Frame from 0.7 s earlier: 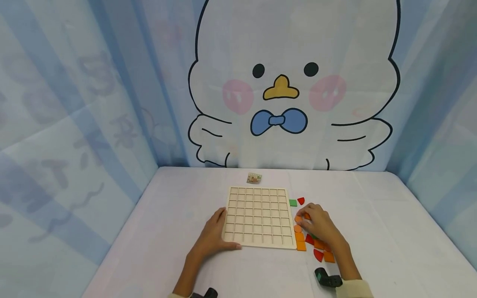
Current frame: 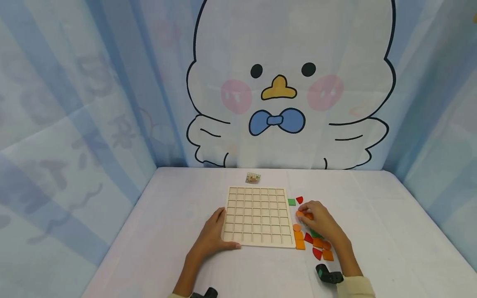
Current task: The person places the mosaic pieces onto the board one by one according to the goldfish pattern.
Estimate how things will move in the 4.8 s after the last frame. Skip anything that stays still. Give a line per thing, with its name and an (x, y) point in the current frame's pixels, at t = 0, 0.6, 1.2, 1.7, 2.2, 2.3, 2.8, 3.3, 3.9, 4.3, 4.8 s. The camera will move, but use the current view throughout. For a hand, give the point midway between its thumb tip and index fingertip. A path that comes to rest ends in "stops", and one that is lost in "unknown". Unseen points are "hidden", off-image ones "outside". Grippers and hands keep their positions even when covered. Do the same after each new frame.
orange round mosaic piece: (300, 214) (282, 209) (259, 210) (249, 210) (243, 208) (242, 207) (236, 205) (234, 203) stops
right hand: (299, 213) (281, 208) (259, 209) (249, 210) (243, 207) (242, 206) (236, 203) stops

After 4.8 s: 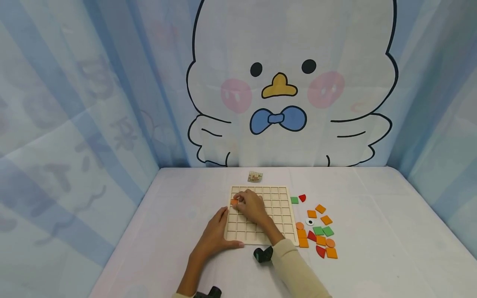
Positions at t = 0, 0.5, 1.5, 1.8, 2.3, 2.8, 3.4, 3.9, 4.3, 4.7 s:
orange round mosaic piece: (300, 225) (300, 225) (300, 225) (300, 225) (300, 225) (300, 226) (300, 223) (300, 223) (300, 221) (292, 217)
right hand: (236, 201) (238, 201) (272, 199) (282, 205) (296, 220) (297, 223) (298, 223) (299, 222) (298, 220) (292, 215)

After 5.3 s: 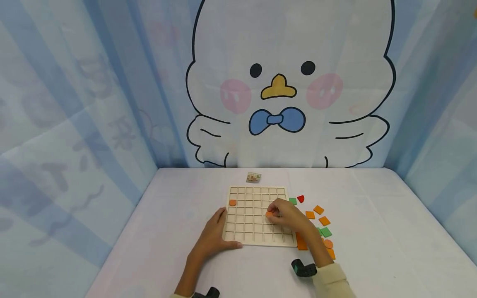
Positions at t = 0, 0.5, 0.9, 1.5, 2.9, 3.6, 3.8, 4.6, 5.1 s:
orange round mosaic piece: (269, 215) (252, 217) (241, 218) (232, 217) stops
right hand: (270, 214) (252, 216) (242, 217) (233, 216) (233, 216) (249, 217) (263, 217) (312, 227) (323, 241)

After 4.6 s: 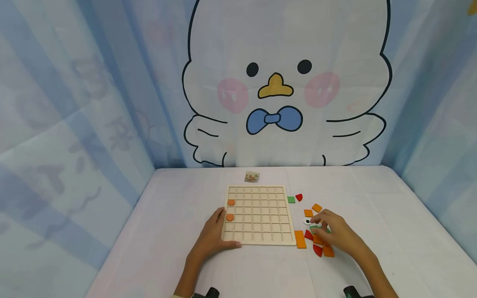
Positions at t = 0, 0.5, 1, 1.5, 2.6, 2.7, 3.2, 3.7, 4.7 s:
orange round mosaic piece: (327, 242) (327, 242) (327, 241) (328, 240) (302, 228) (297, 228) (279, 228) (262, 227) (240, 226)
right hand: (311, 226) (321, 239) (322, 239) (326, 240) (301, 227) (297, 226) (280, 227) (262, 226) (240, 225)

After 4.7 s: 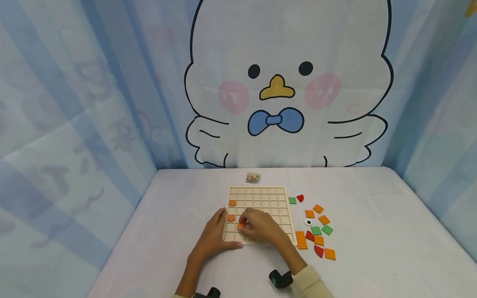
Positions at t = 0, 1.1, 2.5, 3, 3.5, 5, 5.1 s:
right hand: (241, 225) (241, 226) (273, 209) (298, 201) (301, 198) stops

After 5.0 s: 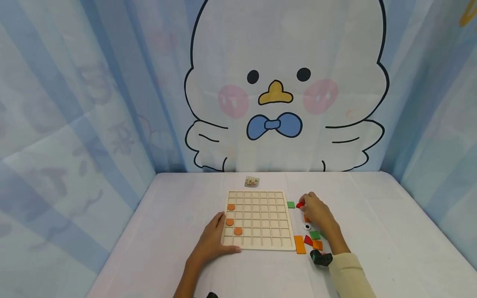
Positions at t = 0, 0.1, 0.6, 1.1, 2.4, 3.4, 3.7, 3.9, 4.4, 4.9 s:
red quarter-circle mosaic piece: (300, 204) (300, 204) (291, 202) (272, 204) (249, 207) stops
right hand: (301, 206) (300, 205) (292, 202) (272, 204) (249, 207) (249, 206) (249, 206) (250, 206) (263, 203) (283, 203)

